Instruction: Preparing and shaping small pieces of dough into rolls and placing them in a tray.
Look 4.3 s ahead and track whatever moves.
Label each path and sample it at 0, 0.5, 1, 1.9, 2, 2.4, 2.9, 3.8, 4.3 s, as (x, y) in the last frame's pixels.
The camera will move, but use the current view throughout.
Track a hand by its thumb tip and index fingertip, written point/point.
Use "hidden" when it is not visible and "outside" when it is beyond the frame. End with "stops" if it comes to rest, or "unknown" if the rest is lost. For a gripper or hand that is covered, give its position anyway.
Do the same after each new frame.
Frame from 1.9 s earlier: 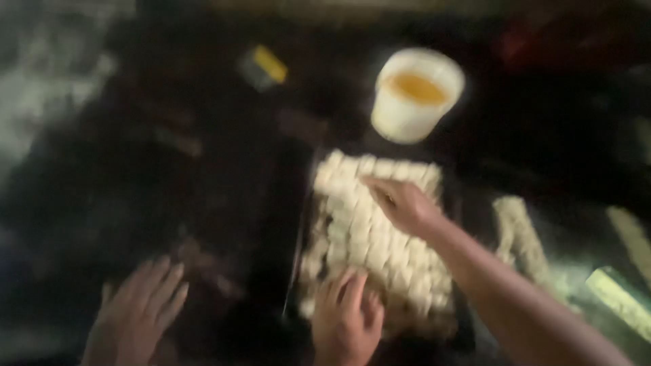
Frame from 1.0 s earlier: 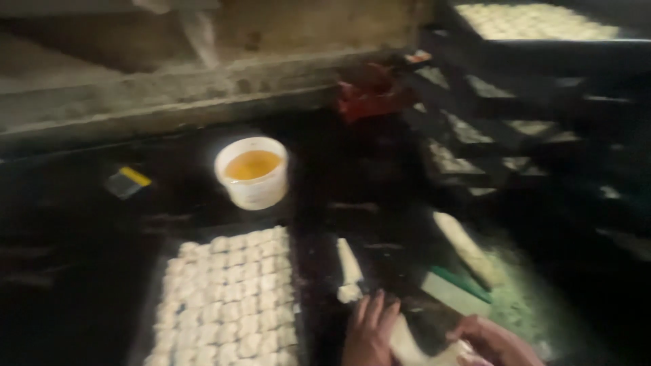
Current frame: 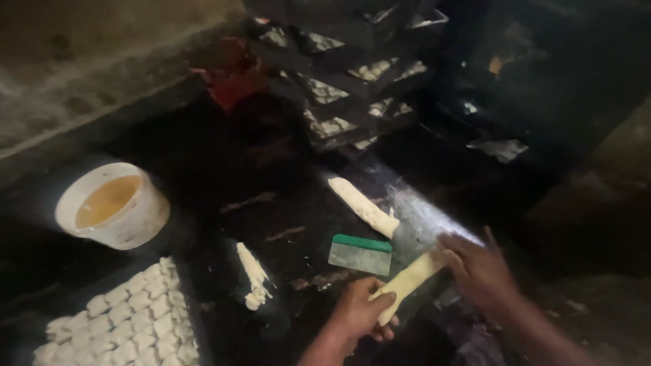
long dough strip: (412, 278) (415, 276) (419, 277) (396, 285) (409, 287) stops
green-handled dough scraper: (360, 254) (360, 254) (360, 254) (360, 254) (360, 254) (353, 247) (381, 307) (427, 242) (444, 219)
left hand: (392, 297)/(393, 297) (388, 310)/(388, 305) (382, 315)/(378, 304) (324, 329)/(321, 319) (326, 329)/(321, 319) (340, 335)/(336, 327) (358, 339)/(354, 335) (359, 334)/(352, 333) (358, 329)/(353, 326)
right hand: (446, 250)/(438, 239) (427, 285)/(421, 263) (417, 308)/(410, 285) (364, 350)/(358, 320) (352, 365)/(352, 335) (361, 268)/(357, 222) (376, 303)/(383, 285) (438, 248)/(443, 229) (449, 221)/(450, 200)

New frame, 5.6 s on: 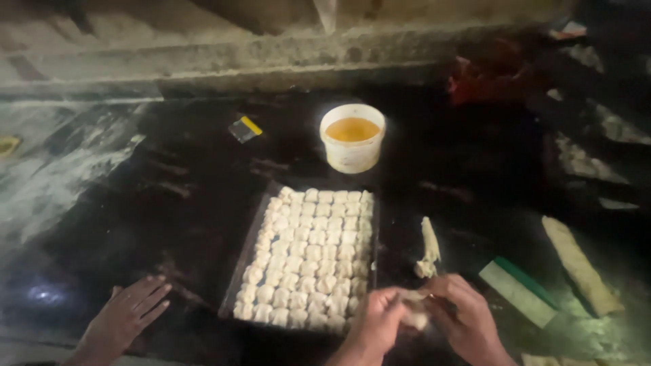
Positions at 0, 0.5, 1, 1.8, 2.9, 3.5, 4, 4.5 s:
small dough piece: (414, 308) (389, 318) (419, 318) (442, 347) (386, 289) (280, 233) (283, 223) (264, 219)
left hand: (409, 307)/(420, 303) (383, 315)/(388, 305) (415, 330)/(414, 317) (436, 350)/(442, 350) (252, 290)/(250, 275) (252, 276)/(255, 262) (264, 267)/(265, 258) (267, 271)/(266, 257)
right hand: (425, 305)/(425, 291) (396, 336)/(390, 323) (422, 313)/(426, 312) (449, 339)/(437, 315) (392, 291)/(400, 282) (291, 232)/(295, 229) (289, 229)/(296, 216) (272, 223)/(277, 216)

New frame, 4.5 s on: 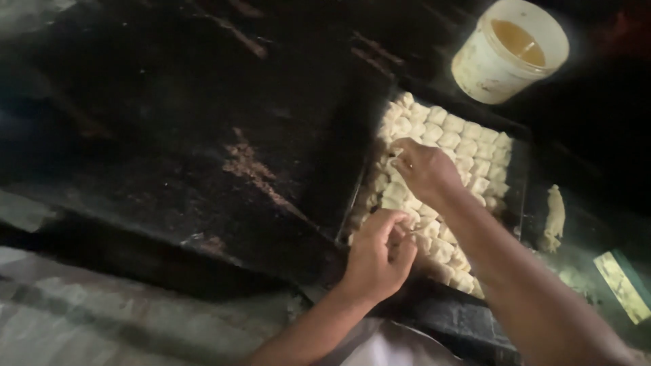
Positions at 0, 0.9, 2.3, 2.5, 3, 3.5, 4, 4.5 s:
small dough piece: outside outside (531, 317) (536, 292) (538, 313) (484, 296) (539, 322) (570, 346)
left hand: (410, 239)/(411, 220) (392, 237)/(396, 224) (570, 343)/(562, 334) (571, 315)/(558, 310) (542, 314)/(545, 313) (490, 301)/(484, 283) (546, 328)/(544, 320) outside/(598, 363)
right hand: (397, 161)/(397, 149) outside/(646, 320) (554, 319)/(557, 307) (542, 327)/(546, 313) outside (492, 328)/(489, 308) outside (594, 350)/(603, 337)

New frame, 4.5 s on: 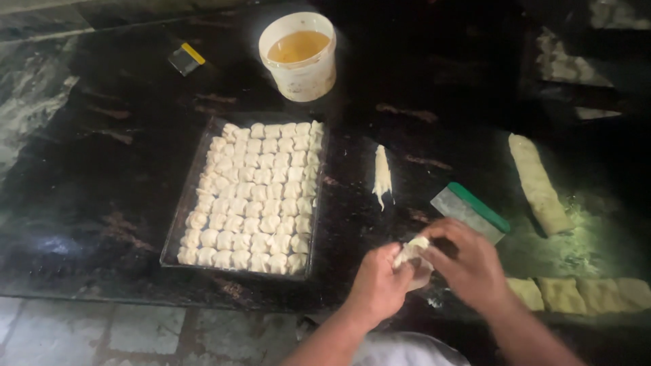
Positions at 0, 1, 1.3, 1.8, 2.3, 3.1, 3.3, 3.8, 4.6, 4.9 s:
small dough piece: (414, 256) (439, 268) (428, 270) (433, 279) (446, 267) (446, 267) (439, 263) (446, 265) stops
small dough piece: (524, 294) (524, 294) (524, 294) (524, 294) (511, 306) (496, 319) (418, 300) (317, 245) (304, 234) (323, 239)
left hand: (417, 262)/(419, 260) (442, 283)/(430, 254) (424, 270)/(435, 263) (425, 281)/(421, 263) (412, 267)/(414, 247) (453, 302)/(453, 264) (412, 299)/(415, 292) (320, 249)/(324, 233) (297, 238)/(298, 219) (306, 249)/(310, 238)
right hand: (425, 251)/(428, 235) (447, 259)/(447, 253) (432, 307)/(443, 275) (440, 295)/(428, 261) (476, 262)/(468, 249) (502, 332)/(507, 323) (441, 274)/(438, 260) (401, 283)/(398, 272) (369, 250)/(368, 246) (334, 233)/(342, 222)

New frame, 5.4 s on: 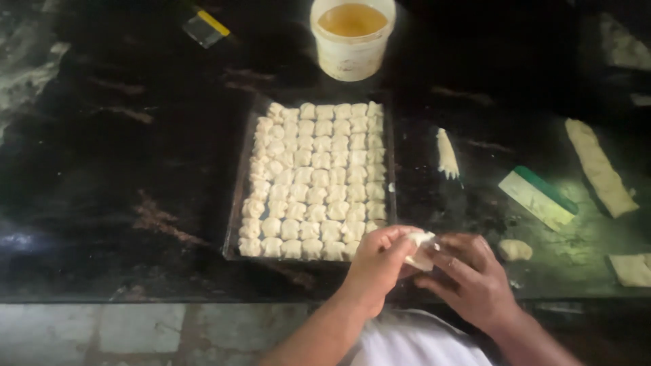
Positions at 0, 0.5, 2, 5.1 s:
small dough piece: (421, 249) (474, 251) outside outside
left hand: (413, 240)/(424, 233) (479, 263)/(464, 259) (484, 268)/(481, 252) (455, 262)/(455, 254)
right hand: (426, 278)/(430, 251) (491, 250)/(481, 240) (550, 245)/(537, 236) outside

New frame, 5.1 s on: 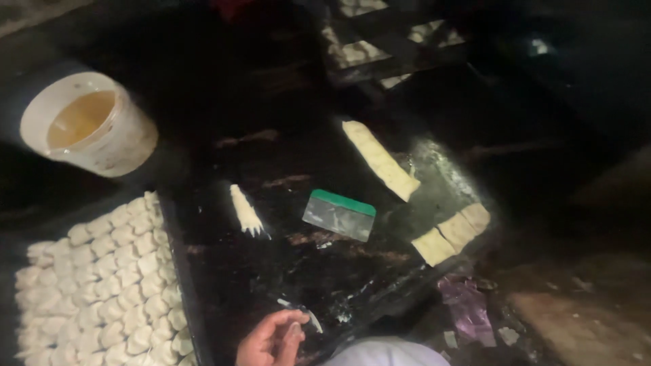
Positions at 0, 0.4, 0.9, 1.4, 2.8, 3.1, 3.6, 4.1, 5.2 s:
small dough piece: (433, 247) (433, 247) (433, 247) (399, 293) (266, 324) (254, 324) (237, 327) (239, 302) (363, 270)
left hand: (295, 325)/(296, 314) (295, 330)/(295, 316) (291, 336)/(290, 324) (352, 322)/(347, 298) (250, 359)/(241, 321) (247, 341)/(254, 318) (231, 339)/(236, 314) (243, 318)/(243, 295) (319, 312)/(313, 279)
right hand: (618, 83)/(630, 85) (556, 56)/(567, 47) (463, 188)/(458, 181) (406, 288)/(397, 269) (270, 325)/(267, 311) (294, 333)/(260, 334) (269, 227)/(261, 216) (282, 317)/(267, 311) (366, 263)/(357, 250)

